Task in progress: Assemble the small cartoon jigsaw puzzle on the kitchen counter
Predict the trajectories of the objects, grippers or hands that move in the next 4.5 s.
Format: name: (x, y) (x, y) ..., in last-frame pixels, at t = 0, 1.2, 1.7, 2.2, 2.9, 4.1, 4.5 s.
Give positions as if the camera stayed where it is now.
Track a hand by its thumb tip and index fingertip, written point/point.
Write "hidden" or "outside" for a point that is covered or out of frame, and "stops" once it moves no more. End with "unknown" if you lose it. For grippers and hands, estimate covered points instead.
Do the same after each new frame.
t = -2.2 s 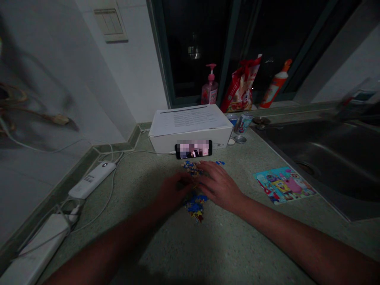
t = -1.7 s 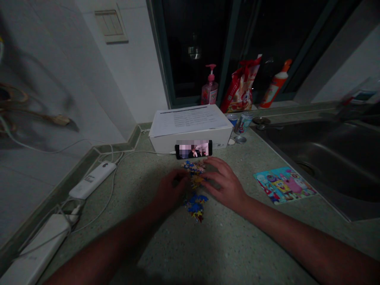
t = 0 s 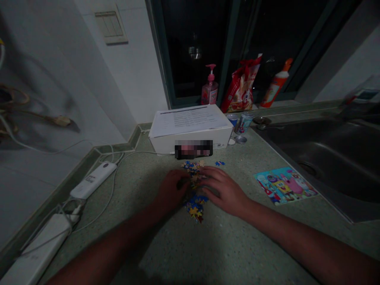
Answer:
left hand: (186, 183)/(189, 179) (178, 170)/(181, 166) (182, 171)/(184, 167) (181, 169)/(183, 169) (190, 174)/(191, 175) (178, 167)/(180, 167) (178, 167)/(181, 167)
right hand: (204, 189)/(199, 185) (207, 172)/(201, 167) (208, 173)/(200, 168) (204, 174)/(198, 168) (202, 176)/(198, 172) (209, 167)/(207, 162) (211, 167)/(207, 162)

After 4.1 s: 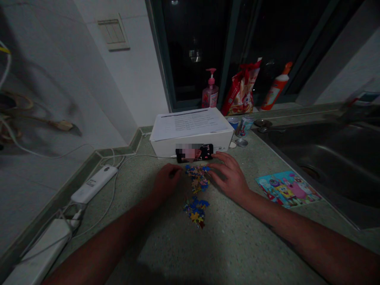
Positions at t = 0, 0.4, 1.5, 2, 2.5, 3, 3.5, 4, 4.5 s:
blue jigsaw piece: (206, 169) (207, 170) (220, 162) hidden hidden hidden hidden hidden hidden
left hand: (179, 171)/(181, 171) (179, 171)/(181, 171) (187, 178)/(191, 170) (190, 179)/(193, 174) (188, 177)/(190, 175) (187, 175)/(190, 169) (191, 181)/(193, 175) stops
right hand: (210, 171)/(208, 166) (212, 172)/(208, 167) (222, 166)/(221, 161) (213, 174)/(209, 170) (212, 175)/(208, 171) (202, 180)/(197, 173) (201, 181)/(196, 176) stops

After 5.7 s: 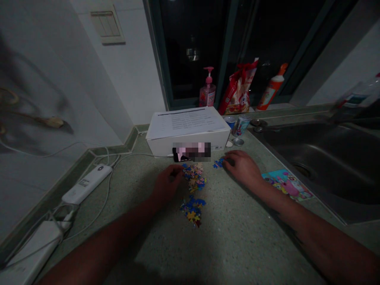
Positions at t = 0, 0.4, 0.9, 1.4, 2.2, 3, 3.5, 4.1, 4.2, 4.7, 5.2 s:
left hand: (181, 173)/(183, 170) (181, 173)/(183, 170) (182, 178)/(187, 172) (184, 178)/(188, 173) (183, 178)/(186, 173) (186, 181)/(190, 176) (184, 176)/(186, 172) (181, 173)/(183, 170) stops
right hand: (225, 161)/(223, 159) (226, 158)/(221, 154) (216, 167)/(210, 164) (208, 175)/(201, 172) (203, 178)/(196, 174) (198, 180)/(193, 179) (201, 178)/(197, 177) (208, 171)/(205, 169) stops

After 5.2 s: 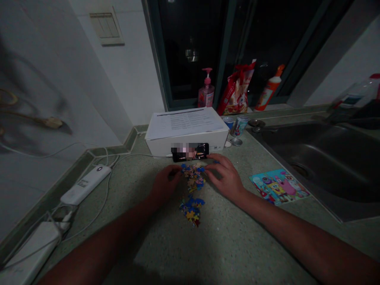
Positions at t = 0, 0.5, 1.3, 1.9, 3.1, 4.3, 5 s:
blue jigsaw piece: (201, 169) (201, 169) (205, 166) (213, 163) hidden hidden (212, 164)
left hand: (180, 173)/(181, 170) (179, 173)/(182, 170) (180, 173)/(182, 171) (179, 174)/(182, 171) (186, 175)/(187, 174) (187, 176)/(188, 179) (174, 167)/(178, 170)
right hand: (207, 170)/(205, 169) (207, 170)/(205, 169) (210, 167)/(208, 167) (217, 163)/(216, 163) (213, 168)/(207, 167) (199, 179)/(196, 177) (206, 175)/(203, 174)

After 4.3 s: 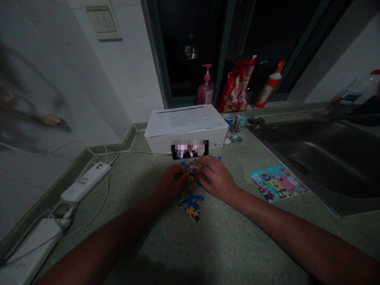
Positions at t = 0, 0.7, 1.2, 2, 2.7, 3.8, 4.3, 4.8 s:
blue patterned jigsaw piece: hidden (198, 171) (197, 179) (192, 195) stops
left hand: (187, 173)/(188, 176) (174, 165)/(177, 167) (174, 165)/(178, 168) (175, 165)/(178, 168) (189, 180)/(190, 176) (185, 172)/(186, 174) (188, 175)/(190, 176) (178, 166)/(180, 170)
right hand: (199, 175)/(195, 173) (205, 172)/(202, 171) (203, 179)/(199, 179) (196, 195)/(194, 196) (205, 174)/(199, 172) (198, 177)/(194, 173) (198, 177)/(192, 174) (202, 173)/(200, 169)

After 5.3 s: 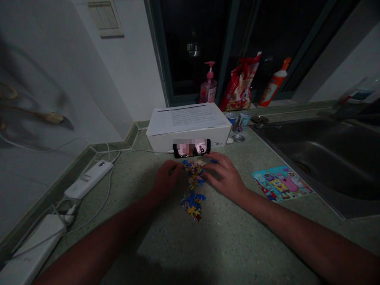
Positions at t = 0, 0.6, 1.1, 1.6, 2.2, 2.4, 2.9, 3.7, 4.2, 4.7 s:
multicolored jigsaw piece: (201, 171) (198, 178) (191, 200) stops
left hand: (179, 165)/(182, 169) (180, 165)/(181, 169) (181, 166)/(182, 170) (181, 167)/(182, 170) (186, 179)/(188, 175) (187, 180)/(188, 176) (186, 180)/(187, 177) (193, 183)/(196, 184) (191, 180)/(193, 181) (190, 180)/(192, 182)
right hand: (204, 172)/(202, 168) (203, 178)/(200, 174) (194, 211)/(191, 204) (199, 191)/(196, 189) (201, 184)/(197, 180) (201, 183)/(197, 180) (201, 184)/(197, 180) (198, 184)/(193, 181) (199, 181)/(194, 178) (200, 180)/(198, 180)

